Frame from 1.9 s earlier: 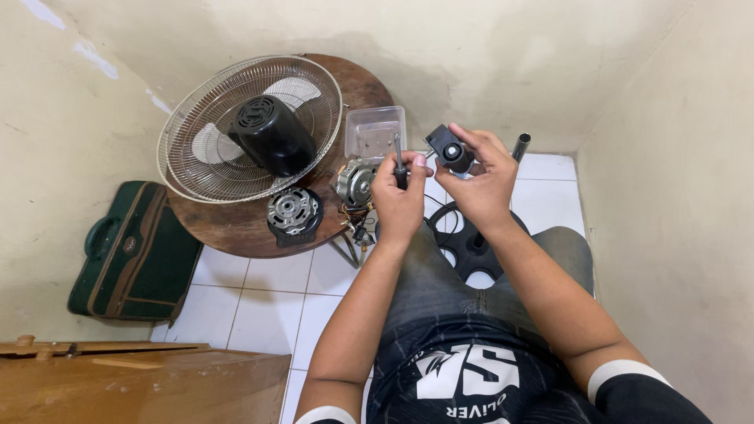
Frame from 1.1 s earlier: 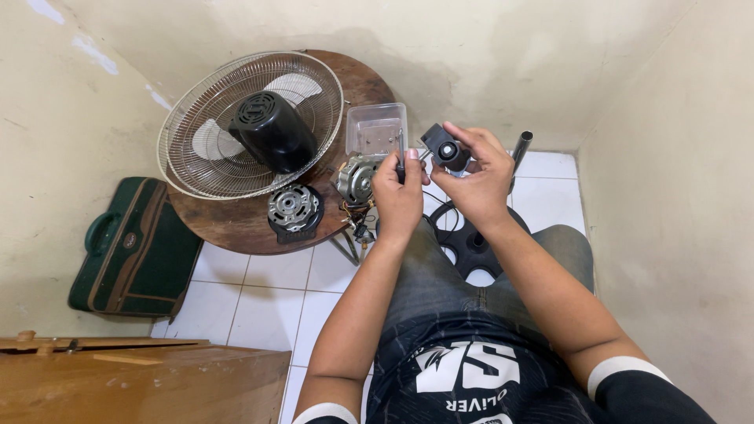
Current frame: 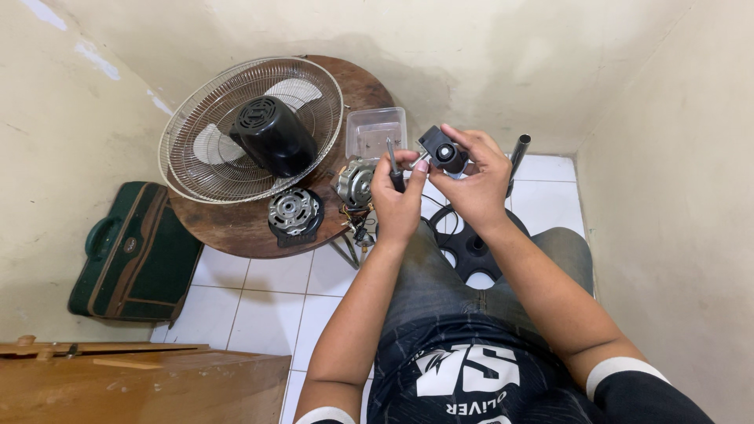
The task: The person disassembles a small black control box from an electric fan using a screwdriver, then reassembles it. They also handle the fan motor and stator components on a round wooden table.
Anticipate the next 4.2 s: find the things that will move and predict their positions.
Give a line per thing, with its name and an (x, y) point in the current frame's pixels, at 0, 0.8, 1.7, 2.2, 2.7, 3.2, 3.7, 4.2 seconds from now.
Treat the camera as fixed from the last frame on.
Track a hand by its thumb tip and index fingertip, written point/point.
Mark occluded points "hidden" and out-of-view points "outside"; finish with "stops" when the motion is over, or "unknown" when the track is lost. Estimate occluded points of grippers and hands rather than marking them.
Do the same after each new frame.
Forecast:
left hand: (422, 160)/(415, 154) (423, 162)/(418, 159) (421, 162)/(418, 162) (412, 162)/(414, 159) (413, 157)/(416, 163) (413, 152)/(418, 163) (420, 163)/(417, 157) (408, 153)/(420, 177)

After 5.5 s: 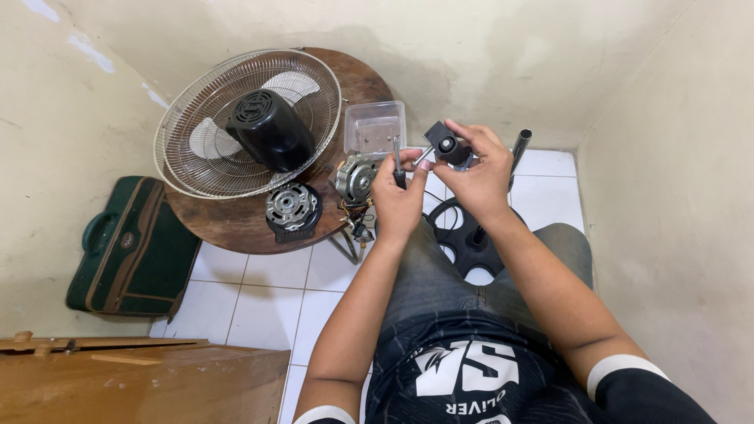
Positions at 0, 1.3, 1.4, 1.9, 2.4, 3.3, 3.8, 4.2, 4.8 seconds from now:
black-handled screwdriver: (398, 164) (395, 159) (395, 158) (397, 157) (372, 159) (358, 129) (368, 122) stops
black plastic fan neck joint: (448, 144) (446, 143) (444, 144) (443, 147) (445, 144) (409, 132) (399, 132) (398, 136) (398, 128)
long silver bolt: (423, 155) (422, 151) (422, 151) (423, 156) (404, 152) (380, 133) (377, 134) (376, 140) hidden
left hand: (426, 162)/(418, 152) (420, 156)/(420, 154) (413, 152)/(420, 161) (413, 154)/(422, 162) (392, 157)/(399, 149) (372, 134)/(370, 131) stops
right hand: (439, 159)/(447, 120) (438, 158)/(445, 119) (437, 159)/(443, 121) (439, 162)/(442, 123) (439, 158)/(445, 124) (404, 141)/(403, 124) (395, 141)/(396, 129) (395, 144)/(396, 136) (391, 133)/(395, 128)

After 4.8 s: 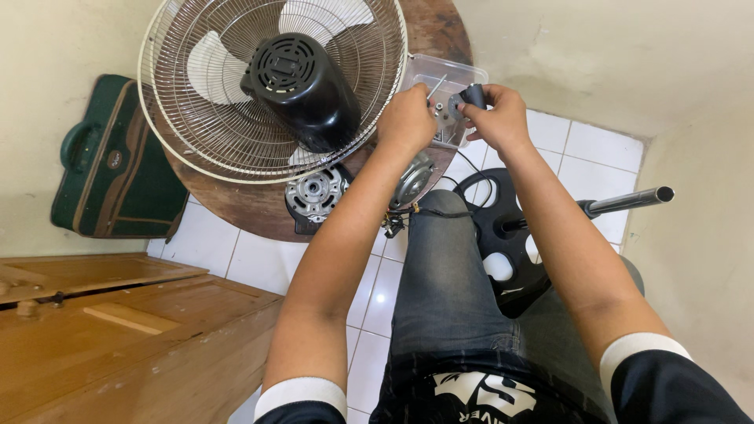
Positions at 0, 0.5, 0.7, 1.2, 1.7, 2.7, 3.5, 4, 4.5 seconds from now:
black-handled screwdriver: (431, 92) (433, 94) (435, 94) (431, 85) (410, 78) (370, 160) (391, 169) (370, 169) (371, 168)
black plastic fan neck joint: (470, 100) (474, 102) (475, 103) (481, 102) (453, 92) (431, 104) stops
round gray washer: (456, 106) (441, 113) (441, 113) (441, 113) hidden hidden hidden hidden hidden
silver motor end cover: (412, 180) (412, 180) (412, 180) (412, 180) (412, 180) (412, 180) (413, 193) (402, 195) (402, 188)
left hand: (430, 109)/(428, 102) (431, 113)/(430, 105) (430, 114)/(432, 104) (433, 101)/(429, 93) (421, 89)/(419, 80) (389, 170)/(380, 159) (400, 186)/(387, 171) (401, 188)/(383, 166) (403, 185)/(384, 159)
right hand: (460, 107)/(465, 99) (464, 108)/(468, 100) (467, 108)/(470, 102) (478, 108)/(480, 92) (453, 98)/(468, 85) (438, 169)/(432, 148) (442, 195)/(404, 168) (427, 194)/(399, 166) (410, 207)/(402, 160)

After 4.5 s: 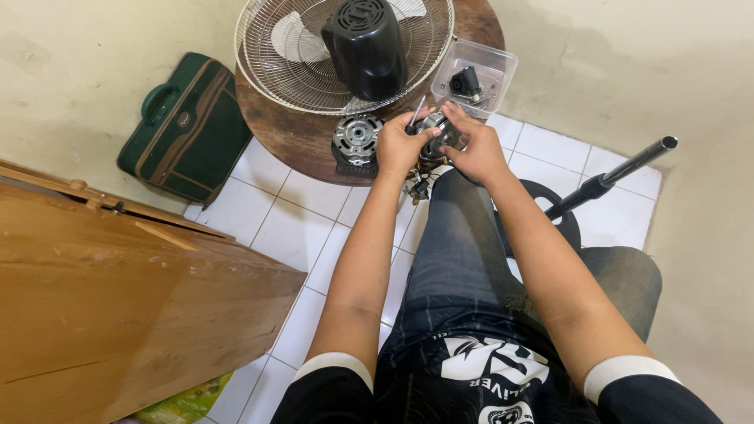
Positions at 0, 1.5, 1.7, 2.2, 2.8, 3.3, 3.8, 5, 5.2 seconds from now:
black-handled screwdriver: (415, 117) (406, 120) (405, 120) (406, 117) (400, 114) (399, 116) (400, 117) stops
silver motor end cover: (438, 134) (443, 133) (444, 136) (441, 127) (444, 127) (472, 129) stops
left hand: (439, 132)/(425, 112) (421, 122)/(419, 122) (421, 122)/(419, 122) (421, 121)/(418, 122) (413, 117)/(410, 117) (413, 115)/(408, 116) (418, 121)/(409, 115) (428, 130)/(409, 113) (426, 130)/(407, 112)
right hand: (442, 153)/(443, 106) (436, 138)/(455, 111) (454, 133)/(448, 106) (421, 147)/(458, 98) (427, 150)/(458, 109) (450, 143)/(490, 111) (476, 145)/(502, 108) (485, 140)/(497, 107) (482, 140)/(495, 106)

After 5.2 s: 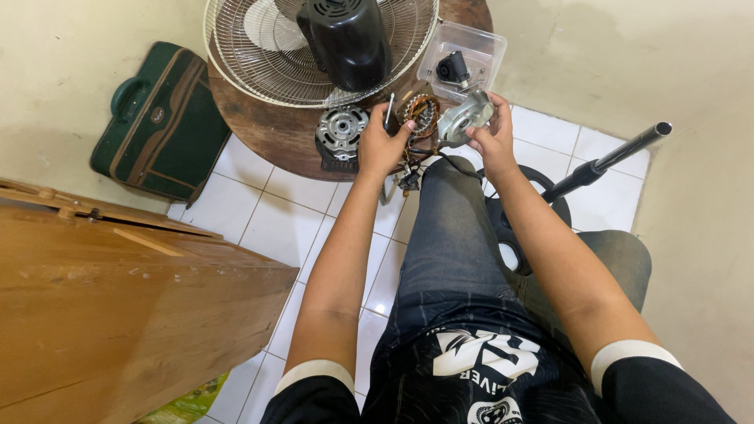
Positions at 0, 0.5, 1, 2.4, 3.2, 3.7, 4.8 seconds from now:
black-handled screwdriver: (390, 114) (360, 133) (327, 144) (319, 144) (312, 141) (357, 138) (392, 112)
silver motor end cover: (464, 119) (438, 117) (358, 141) (352, 130) (347, 131) (343, 138) (343, 138)
copper-wound motor stator: (419, 113) (415, 108) (415, 108) (415, 108) (415, 108) (404, 111) (413, 122)
left hand: (413, 123)/(392, 105) (381, 131)/(375, 125) (358, 148)/(348, 140) (338, 143)/(336, 140) (337, 146)/(320, 142) (365, 143)/(360, 133) (399, 121)/(399, 111)
right hand: (472, 131)/(484, 94) (428, 143)/(440, 84) (362, 167)/(348, 113) (361, 163)/(352, 138) (373, 151)/(358, 135) (412, 142)/(394, 96) (424, 131)/(408, 104)

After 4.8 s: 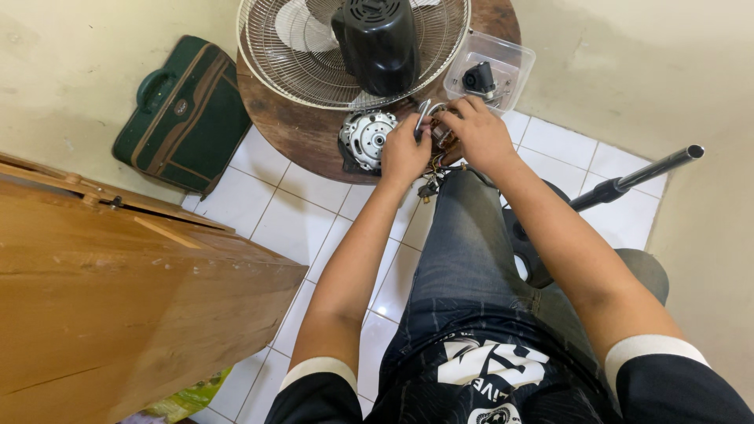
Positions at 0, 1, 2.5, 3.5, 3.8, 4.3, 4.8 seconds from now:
black-handled screwdriver: (421, 120) (429, 135) (415, 163) (537, 222) (540, 220) (507, 197) (472, 206)
copper-wound motor stator: (443, 132) (450, 136) (457, 145) stops
black control box with thick cable: hidden hidden hidden hidden hidden (539, 263) (569, 260)
left hand: (427, 129)/(428, 119) (438, 149)/(432, 140) (433, 168)/(426, 162) (533, 231)/(557, 208) (547, 235)/(565, 199) (530, 213)/(530, 167) (490, 221)/(488, 183)
right hand: (452, 141)/(438, 114) (482, 141)/(462, 118) (519, 193)/(517, 189) (511, 167)/(503, 159) (563, 171)/(539, 176) (568, 223)/(537, 239) (549, 237)/(557, 222)

